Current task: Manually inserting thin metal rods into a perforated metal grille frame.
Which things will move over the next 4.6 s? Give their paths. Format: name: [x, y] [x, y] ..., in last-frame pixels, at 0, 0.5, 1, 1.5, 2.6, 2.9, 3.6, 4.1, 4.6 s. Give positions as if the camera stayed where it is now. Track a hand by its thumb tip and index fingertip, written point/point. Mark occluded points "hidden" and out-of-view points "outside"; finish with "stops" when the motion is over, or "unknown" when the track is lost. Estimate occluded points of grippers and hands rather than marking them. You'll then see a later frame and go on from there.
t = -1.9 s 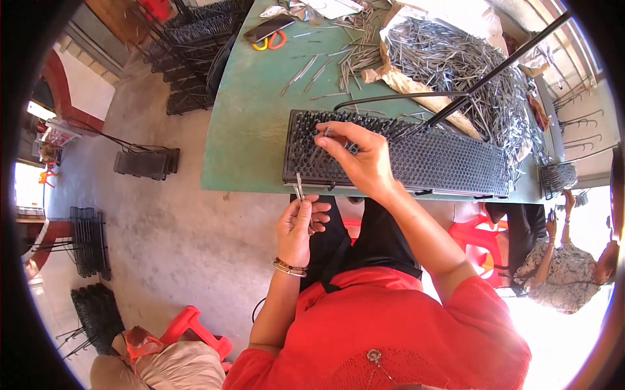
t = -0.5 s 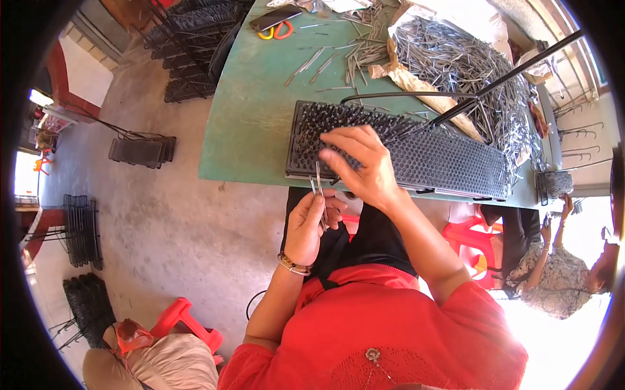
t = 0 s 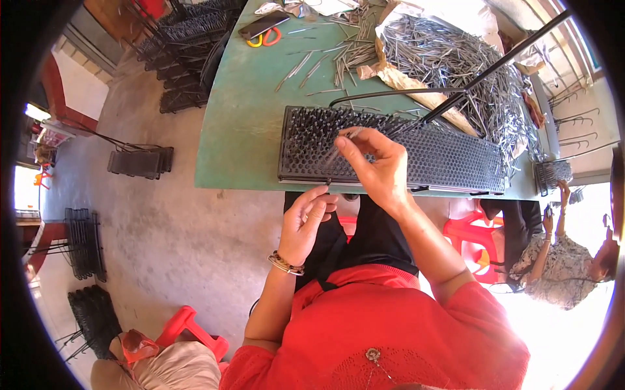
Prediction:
small bunch of thin metal rods: [334, 152] [324, 137] [317, 143] hidden hidden hidden hidden hidden hidden
bundle of thin metal rods: hidden hidden hidden hidden hidden hidden [398, 58] [407, 45] [393, 28]
left hand: [323, 203]/[328, 190] [310, 204]/[313, 194] [283, 184]/[273, 169] [289, 182]/[280, 163] [384, 74]/[396, 45] [384, 73]/[404, 49] [391, 70]/[388, 57] [403, 52]/[404, 45] [403, 44]/[399, 35]
right hand: [338, 148]/[340, 141] [324, 138]/[330, 130] [319, 143]/[325, 135] [315, 157]/[315, 144] [353, 225]/[350, 222] [353, 224]/[350, 220] [353, 220]/[351, 211] [354, 216]/[352, 210] [354, 222]/[350, 213]

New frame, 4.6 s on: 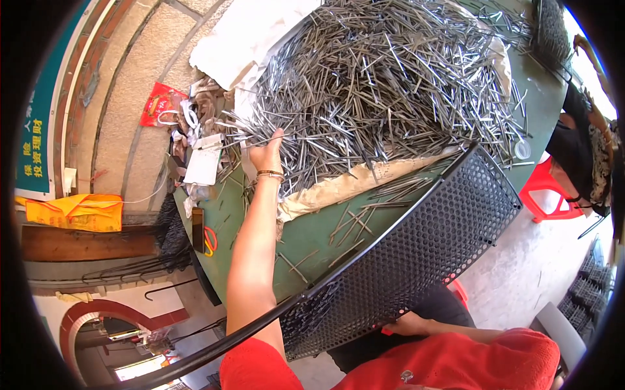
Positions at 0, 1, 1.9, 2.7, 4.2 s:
bundle of thin metal rods: [256, 132] [264, 131] [210, 141] [337, 375] [347, 353]
thin metal rod: hidden hidden hidden [332, 352] [296, 337]
left hand: [281, 132]/[269, 127] [267, 119]/[271, 121] [225, 136]/[229, 143] [352, 380]/[354, 368] [353, 357]/[356, 339]
right hand: [381, 326]/[374, 321] [380, 324]/[373, 318] [382, 336]/[378, 332] [329, 358]/[324, 345] [299, 333]/[290, 328]

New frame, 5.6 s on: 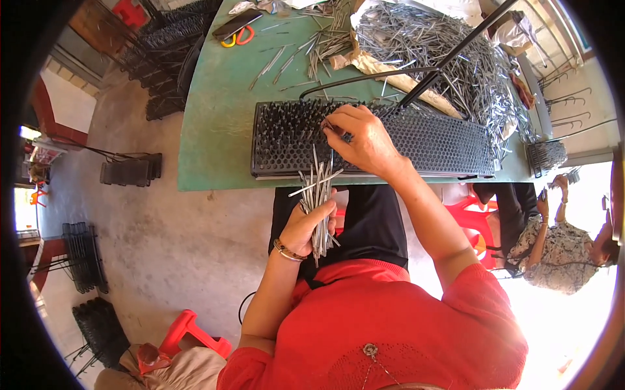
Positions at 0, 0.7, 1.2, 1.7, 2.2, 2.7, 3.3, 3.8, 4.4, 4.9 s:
bundle of thin metal rods: [317, 203] [316, 202] [317, 203] [312, 205] [308, 203] [305, 204] [305, 208] [310, 211] [314, 217] [316, 240]
thin metal rod: hidden hidden hidden hidden [329, 145] [318, 131] [312, 129] hidden hidden hidden
left hand: [329, 200]/[334, 192] [327, 202]/[332, 192] [329, 206]/[332, 192] [326, 215]/[327, 192] [324, 213]/[324, 192] [300, 195]/[317, 189] [295, 191]/[316, 191] [310, 203]/[322, 206] [315, 209]/[326, 208] [320, 232]/[328, 223]
right hand: [330, 133]/[329, 124] [339, 119]/[337, 89] [337, 130]/[338, 113] [329, 158]/[333, 146] [331, 143]/[329, 140] [325, 127]/[327, 118] [321, 132]/[322, 120] [310, 164]/[313, 158] [319, 119]/[320, 110] [316, 125]/[318, 111]

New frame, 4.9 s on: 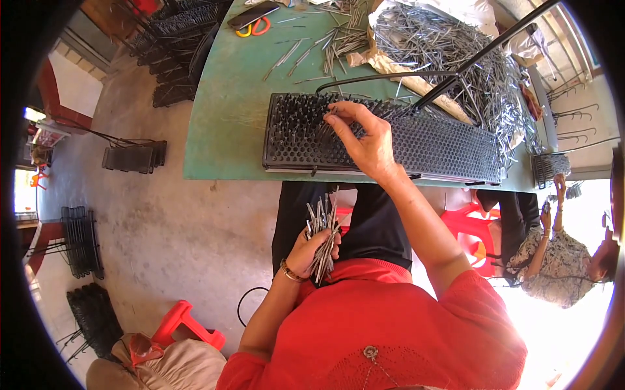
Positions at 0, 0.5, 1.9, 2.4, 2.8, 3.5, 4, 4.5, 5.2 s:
bundle of thin metal rods: [322, 237] [321, 233] [322, 244] [307, 233] [326, 221] [318, 226] [292, 222] [296, 226] [297, 213]
few thin metal rods: hidden hidden [351, 214] [331, 195] [351, 189] [340, 130] hidden hidden hidden
left hand: [327, 229]/[336, 221] [324, 226]/[330, 212] [337, 251]/[339, 232] [311, 224]/[316, 215] [338, 232]/[341, 223] [330, 234]/[331, 221] [305, 225]/[306, 215] [309, 227]/[309, 216] [310, 220]/[309, 212]
right hand: [334, 120]/[336, 106] [331, 126]/[332, 109] [364, 190]/[357, 190] [340, 162]/[334, 164] [366, 159]/[357, 159] [350, 135]/[346, 123] [342, 188]/[342, 174] [334, 175]/[338, 156] [363, 165]/[365, 145]

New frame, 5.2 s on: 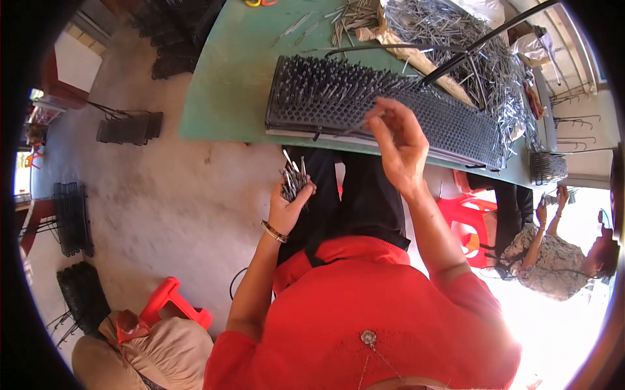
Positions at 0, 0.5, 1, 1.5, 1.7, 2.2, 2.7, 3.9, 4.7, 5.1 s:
bundle of thin metal rods: [295, 180] [310, 187] [313, 182] [317, 180] [316, 177] [317, 183] [316, 182] [329, 212] [309, 183] [307, 180]
thin metal rod: [359, 124] [325, 93] hidden hidden hidden hidden hidden hidden hidden hidden
few thin metal rods: hidden hidden hidden [340, 109] [334, 91] [322, 92] hidden hidden hidden hidden
few thin metal rods: hidden hidden hidden hidden hidden hidden hidden hidden [322, 161] [342, 139]
left hand: [308, 188]/[307, 180] [325, 195]/[326, 180] [329, 192]/[330, 172] [333, 183]/[337, 165] [331, 178]/[337, 164] [332, 186]/[336, 167] [332, 183]/[335, 168] [344, 220]/[345, 206] [327, 184]/[332, 170] [319, 175]/[321, 165]
right hand: [370, 129]/[373, 109] [335, 88]/[332, 69] [321, 121]/[320, 107] [344, 95]/[341, 95] [346, 77]/[344, 74] [330, 94]/[331, 81] [329, 101]/[327, 82] [348, 95]/[349, 79] [326, 157]/[325, 166] [355, 110]/[347, 111]

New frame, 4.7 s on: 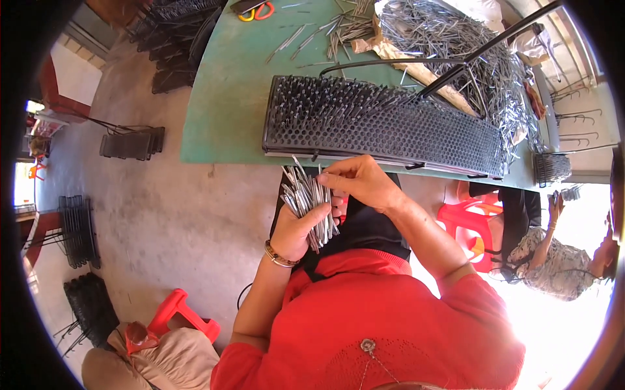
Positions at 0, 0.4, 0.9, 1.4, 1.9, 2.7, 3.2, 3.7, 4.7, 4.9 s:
bundle of thin metal rods: [309, 205] [307, 201] [306, 202] [311, 203] [301, 200] [276, 197] [287, 202] stops
few thin metal rods: [320, 182] [339, 161] [340, 117] [330, 110] hidden hidden hidden hidden hidden hidden
thin metal rod: hidden hidden hidden hidden hidden [298, 154] [281, 120] [284, 116] hidden hidden
left hand: [326, 205]/[331, 190] [318, 195]/[321, 185] [320, 200]/[321, 191] [327, 210]/[328, 190] [317, 205]/[318, 183] [287, 186]/[288, 180] [299, 195]/[300, 188] [303, 197]/[305, 189] [302, 193]/[305, 183] [302, 190]/[306, 178]
right hand: [324, 178]/[324, 186] [350, 131]/[343, 131] [353, 101]/[355, 92] [340, 114]/[341, 102] [312, 180]/[312, 172] [300, 128]/[303, 122] [282, 110]/[296, 98] [288, 108]/[303, 97] [290, 169]/[298, 167] [300, 158]/[306, 161]

